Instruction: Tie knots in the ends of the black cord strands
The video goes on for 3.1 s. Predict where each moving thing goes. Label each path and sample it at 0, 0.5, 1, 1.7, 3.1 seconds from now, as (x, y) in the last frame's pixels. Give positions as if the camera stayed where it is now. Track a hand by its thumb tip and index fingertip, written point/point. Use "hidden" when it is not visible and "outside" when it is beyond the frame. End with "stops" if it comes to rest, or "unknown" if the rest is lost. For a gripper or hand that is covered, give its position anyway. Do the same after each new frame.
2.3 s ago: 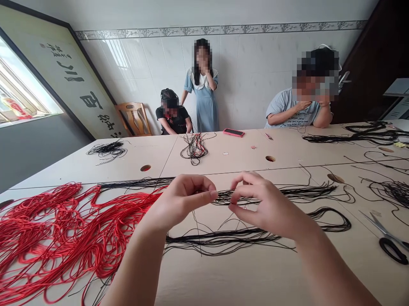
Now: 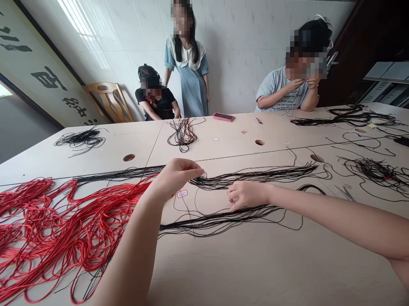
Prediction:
thin black cord strand: (202, 180) (201, 180) (203, 179) (203, 171) (208, 168)
left hand: (208, 170)/(201, 177) (208, 171)/(201, 178) (207, 171)/(201, 178) (201, 164)/(199, 171) (207, 164)/(199, 175)

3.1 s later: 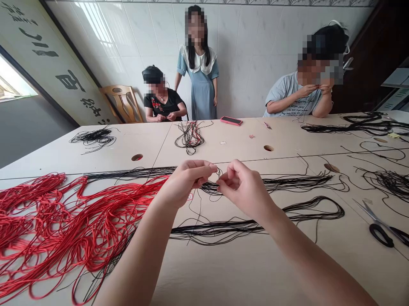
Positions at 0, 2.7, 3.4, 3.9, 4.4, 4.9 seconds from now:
thin black cord strand: (218, 173) (198, 166) (205, 167) (221, 172) (225, 176) (229, 180)
left hand: (217, 168)/(209, 180) (201, 159)/(197, 163) (205, 161)/(204, 165) (221, 169)/(218, 175) (223, 171)/(220, 178) (230, 179)/(228, 187)

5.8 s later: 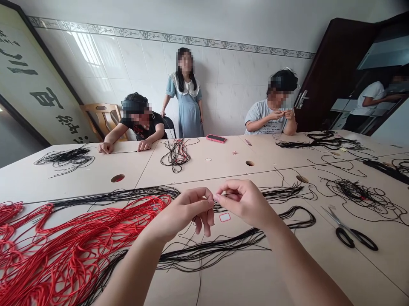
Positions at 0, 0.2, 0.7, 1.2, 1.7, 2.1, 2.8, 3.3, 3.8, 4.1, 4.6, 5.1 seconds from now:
thin black cord strand: (214, 200) (215, 200) (214, 196) (213, 195) (215, 196) (216, 200) (206, 187) (206, 193) (204, 187) (208, 193) (210, 194) (212, 195)
left hand: (215, 201)/(213, 208) (216, 201)/(213, 209) (215, 197)/(212, 204) (215, 193)/(210, 202) (216, 195)/(212, 204) (217, 208)/(216, 215) (207, 187)/(208, 194) (208, 187)/(209, 195) (203, 185)/(204, 192) (210, 191)/(207, 200) (209, 193)/(207, 202) (212, 197)/(210, 204)
right hand: (216, 200)/(217, 204) (216, 199)/(217, 203) (217, 195)/(217, 199) (215, 193)/(217, 198) (217, 193)/(217, 198) (218, 195)/(218, 200) (213, 190)/(215, 191) (209, 198)/(209, 204) (211, 193)/(208, 188) (212, 196)/(207, 191) (214, 196)/(213, 197) (215, 198)/(214, 199)

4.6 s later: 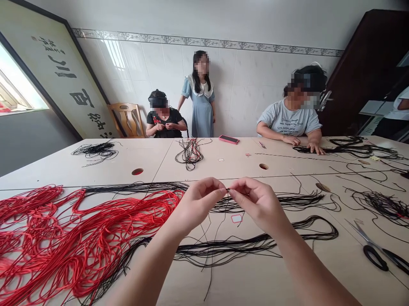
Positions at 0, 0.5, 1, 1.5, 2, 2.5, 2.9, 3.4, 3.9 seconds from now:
left hand: (227, 189)/(225, 197) (230, 193)/(227, 200) (229, 194)/(229, 198) (227, 194)/(229, 187) (227, 196)/(235, 196) (228, 194)/(232, 194) (227, 193)/(232, 194) (230, 200)/(229, 206) (226, 185)/(222, 195)
right hand: (231, 192)/(230, 193) (233, 194)/(231, 195) (235, 195)/(234, 196) (235, 195)/(232, 196) (234, 195)/(229, 198) (233, 192)/(226, 195) (233, 191)/(228, 194) (236, 190)/(232, 194) (226, 198)/(226, 201)

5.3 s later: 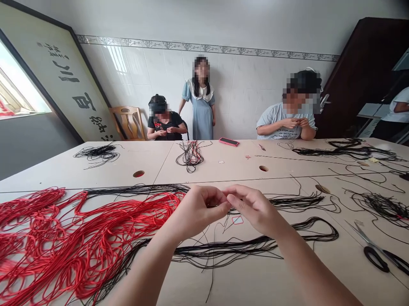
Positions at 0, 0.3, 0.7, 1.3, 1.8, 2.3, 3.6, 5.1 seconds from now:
thin black cord strand: (228, 202) (227, 203) (232, 213) (220, 198) (229, 198) (226, 193) (230, 203) (230, 203)
left hand: (234, 202)/(223, 214) (230, 209)/(227, 217) (230, 220)/(227, 226) (226, 188)/(222, 196) (228, 192)/(224, 203) (228, 188)/(224, 201) (227, 206)/(228, 214) (229, 206)/(229, 215)
right hand: (230, 197)/(223, 196) (229, 204)/(236, 214) (232, 204)/(237, 215) (225, 205)/(227, 209) (231, 207)/(242, 216) (237, 195)/(240, 206) (236, 210)/(232, 210) (236, 209)/(232, 209)

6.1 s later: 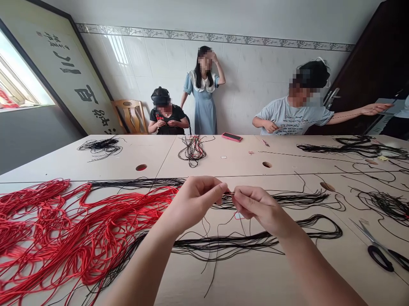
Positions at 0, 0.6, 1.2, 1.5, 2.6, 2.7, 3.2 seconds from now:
thin black cord strand: (231, 192) (232, 200) (234, 200) (233, 199) (239, 198) stops
left hand: (229, 186)/(227, 202) (230, 206)/(232, 212) (226, 209)/(227, 213) (227, 208)/(230, 213) (231, 203)/(240, 203) (230, 202)/(238, 202) (229, 204)/(235, 203)
right hand: (235, 195)/(241, 213) (234, 203)/(252, 215) (236, 210)/(256, 220) (235, 202)/(253, 215) (245, 196)/(261, 209) (244, 197)/(260, 208) (244, 202)/(262, 212)

